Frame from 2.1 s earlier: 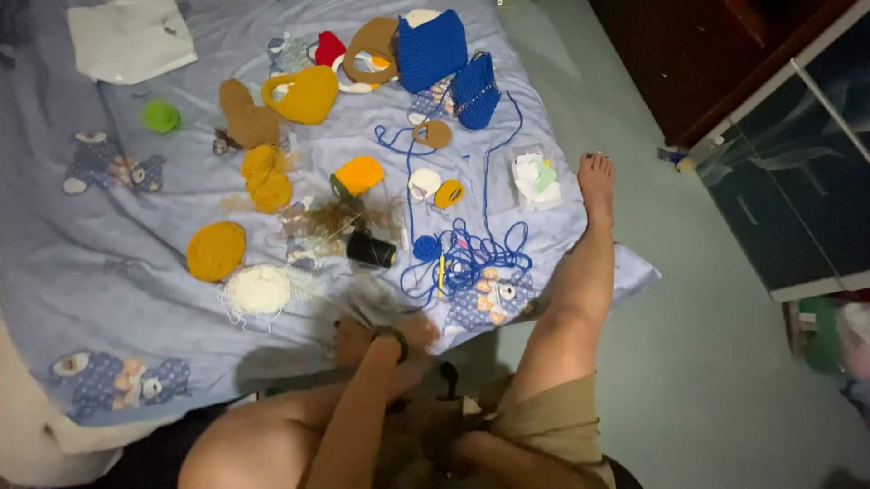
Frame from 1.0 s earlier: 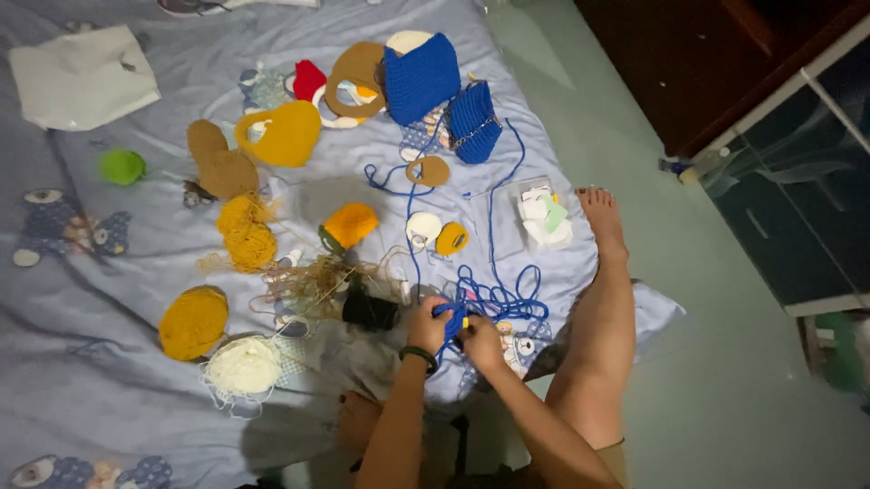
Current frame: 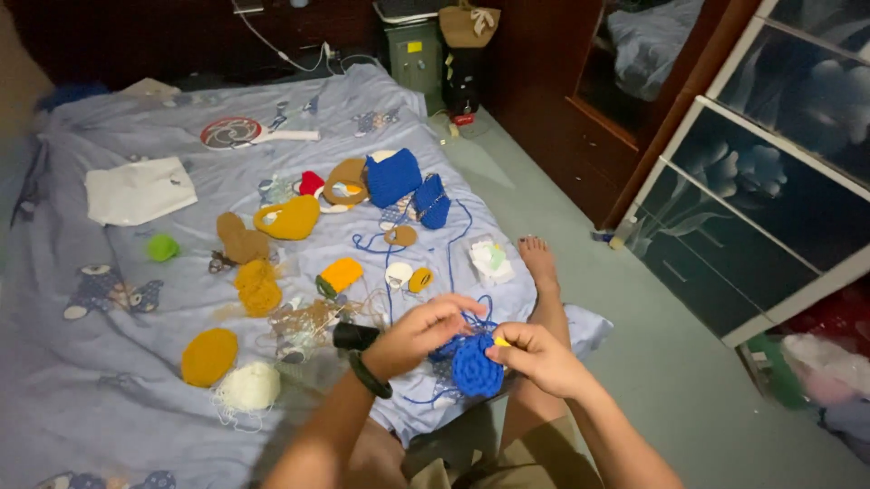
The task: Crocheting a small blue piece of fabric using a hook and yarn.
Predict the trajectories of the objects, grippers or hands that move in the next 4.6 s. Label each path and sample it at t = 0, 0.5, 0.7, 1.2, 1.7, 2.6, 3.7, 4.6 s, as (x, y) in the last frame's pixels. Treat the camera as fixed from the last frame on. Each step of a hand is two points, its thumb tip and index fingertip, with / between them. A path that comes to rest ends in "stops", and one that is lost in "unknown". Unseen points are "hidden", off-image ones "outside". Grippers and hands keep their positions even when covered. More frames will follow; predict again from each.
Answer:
small round blue crochet piece with trailing yarn: (476, 367) (469, 347) (466, 343) (466, 343) (472, 329) (487, 335) (478, 365) (494, 356)
yellow-handled crochet hook: (502, 341) (504, 335) (495, 324) (492, 318) (500, 329) (515, 331) (500, 347) (516, 336)
left hand: (465, 320)/(457, 344) (478, 337)/(476, 316) (474, 341)/(471, 305) (471, 346)/(468, 290) (474, 337)/(472, 283) (492, 348)/(494, 326) (443, 291)/(452, 292) (489, 342)/(481, 310)
right hand: (487, 351)/(492, 360) (487, 343)/(490, 347) (487, 328)/(480, 315) (490, 320)/(481, 301) (481, 334)/(483, 315) (514, 332)/(501, 321) (473, 359)/(479, 360) (498, 342)/(486, 329)

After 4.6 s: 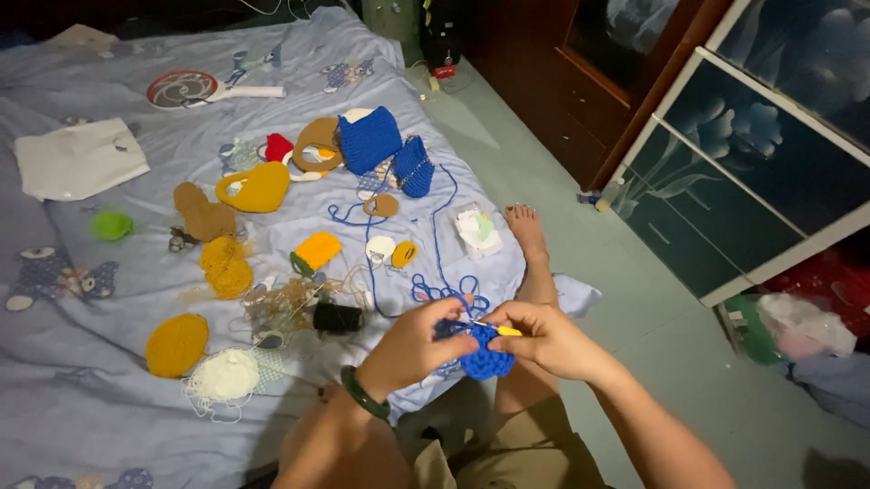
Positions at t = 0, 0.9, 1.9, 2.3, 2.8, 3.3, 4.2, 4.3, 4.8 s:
small round blue crochet piece with trailing yarn: (485, 352) (486, 341) (488, 353) (482, 351) (481, 360) (487, 362) (487, 348) (493, 350) (505, 358)
yellow-handled crochet hook: (507, 330) (510, 317) (514, 330) (506, 325) (499, 333) (506, 338) (504, 337) (506, 332) (532, 334)
left hand: (477, 343)/(468, 307) (486, 345)/(480, 308) (482, 347)/(480, 339) (477, 334)/(476, 332) (480, 342)/(478, 311) (481, 353)/(483, 323) (472, 331)/(481, 332) (476, 332)/(486, 330) (490, 343)/(493, 325)
right hand: (486, 344)/(473, 329) (502, 324)/(495, 318) (496, 345)/(488, 339) (506, 333)/(489, 324) (505, 338)/(484, 324) (513, 344)/(490, 331) (539, 340)/(503, 334) (541, 338)/(504, 331) (510, 358)/(504, 320)

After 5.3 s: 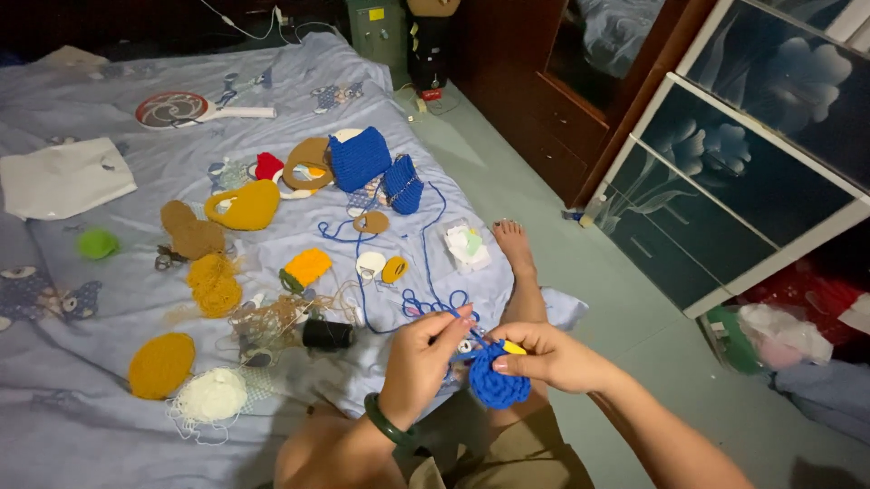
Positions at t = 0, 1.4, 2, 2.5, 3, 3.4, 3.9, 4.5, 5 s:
small round blue crochet piece with trailing yarn: (499, 378) (518, 341) (519, 352) (527, 330) (508, 340) (490, 352) (508, 366) (507, 394) (501, 383)
yellow-handled crochet hook: (513, 348) (503, 314) (511, 329) (507, 367) (500, 355) (495, 332) (521, 340) (520, 364) (512, 359)
left hand: (464, 322)/(475, 325) (479, 346)/(482, 318) (436, 331)/(460, 327) (466, 335)/(483, 338) (472, 343)/(478, 334) (467, 341)/(472, 337) (476, 358)/(484, 355) (451, 386)/(449, 393) (477, 355)/(482, 317)
right hand: (494, 364)/(486, 365) (505, 334)/(485, 305) (517, 341)/(495, 329) (517, 324)/(496, 321) (500, 330)/(478, 327) (490, 343)/(485, 328) (512, 351)/(500, 335) (511, 374)/(491, 367) (505, 367)/(488, 359)

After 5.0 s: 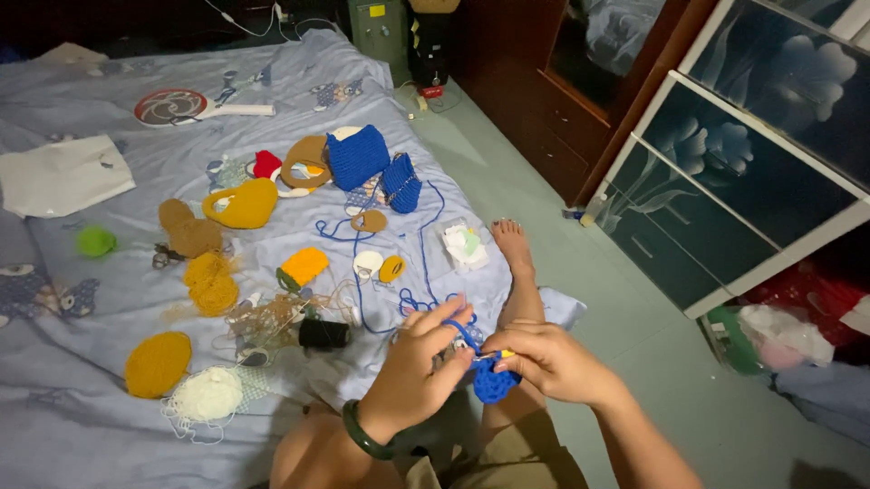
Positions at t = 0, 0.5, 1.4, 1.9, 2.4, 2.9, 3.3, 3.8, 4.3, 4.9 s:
small round blue crochet piece with trailing yarn: (495, 379) (486, 371) (468, 347) (469, 352) (471, 352) (468, 303) (465, 307) (468, 326) (483, 342) (483, 349)
yellow-handled crochet hook: (506, 355) (501, 346) (487, 329) (486, 333) (487, 333) (483, 322) (476, 317) (499, 319) stops
left hand: (470, 351)/(476, 313) (475, 351)/(450, 371) (450, 320)/(459, 320) (455, 322)/(462, 323) (460, 325)/(467, 324) (465, 313)/(470, 297) (453, 302)/(452, 296) (454, 316)/(467, 301) (469, 318)/(479, 314) (478, 324)/(487, 318)
right hand: (498, 363)/(482, 355) (491, 356)/(488, 344) (488, 333)/(471, 315) (508, 344)/(483, 331) (523, 355)/(487, 333) (487, 319)/(484, 338) (477, 323)/(475, 322) (527, 329)/(484, 315) (512, 330)/(496, 310) (512, 335)/(489, 312)

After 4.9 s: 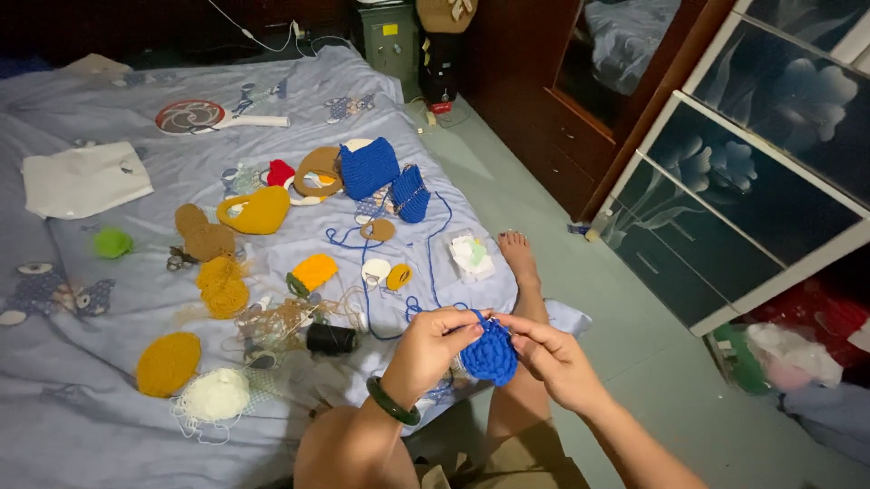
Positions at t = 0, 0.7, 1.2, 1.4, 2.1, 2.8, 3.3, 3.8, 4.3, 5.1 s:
small round blue crochet piece with trailing yarn: (488, 353) (490, 351) (472, 369) (466, 380) (483, 388) (495, 380) (478, 384) (482, 329) (469, 354) (487, 376)
yellow-handled crochet hook: (506, 329) (507, 326) (522, 347) (526, 358) (534, 375) (517, 359) (511, 369) (509, 359) stops
left hand: (483, 329)/(492, 323) (476, 322)/(479, 288) (466, 330)/(485, 338) (466, 341)/(445, 367) (482, 352)/(506, 352) (479, 344)/(476, 361) (476, 343)/(459, 365) (478, 336)/(470, 348) (453, 325)/(446, 348) (473, 329)/(456, 358)
right hand: (516, 340)/(494, 317) (514, 338)/(504, 329) (518, 351)/(520, 352) (518, 359)/(527, 360) (541, 376)/(534, 376) (521, 365)/(508, 350) (524, 378)/(500, 364) (496, 354)/(492, 349) (522, 351)/(487, 336) (525, 368)/(499, 342)

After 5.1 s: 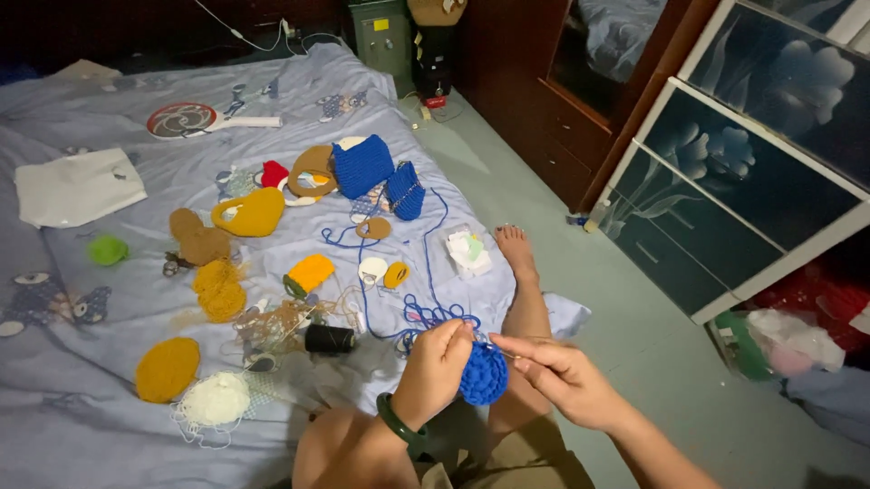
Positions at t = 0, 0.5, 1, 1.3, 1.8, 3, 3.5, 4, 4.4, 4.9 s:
small round blue crochet piece with trailing yarn: (483, 374) (492, 381) (487, 412) (482, 377) (485, 364) (480, 394) (491, 385) (488, 385) (484, 378) (486, 352)
yellow-handled crochet hook: (506, 352) (507, 357) (500, 388) (501, 362) (513, 350) (519, 372) (518, 358) (518, 367) (528, 363) (505, 344)
left hand: (467, 326)/(452, 356) (475, 336)/(460, 359) (489, 422)/(506, 346) (480, 364)/(494, 328) (490, 347)/(488, 309) (491, 374)/(478, 383) (497, 395)/(497, 362) (486, 368)/(492, 356) (482, 357)/(489, 358) (477, 341)/(488, 332)
right hand: (520, 365)/(494, 339) (521, 367)/(491, 350) (527, 391)/(484, 381) (521, 365)/(483, 353) (517, 360)/(514, 344) (523, 378)/(497, 354) (521, 363)/(506, 352) (538, 377)/(507, 363) (530, 376)/(522, 369) (518, 375)/(500, 342)

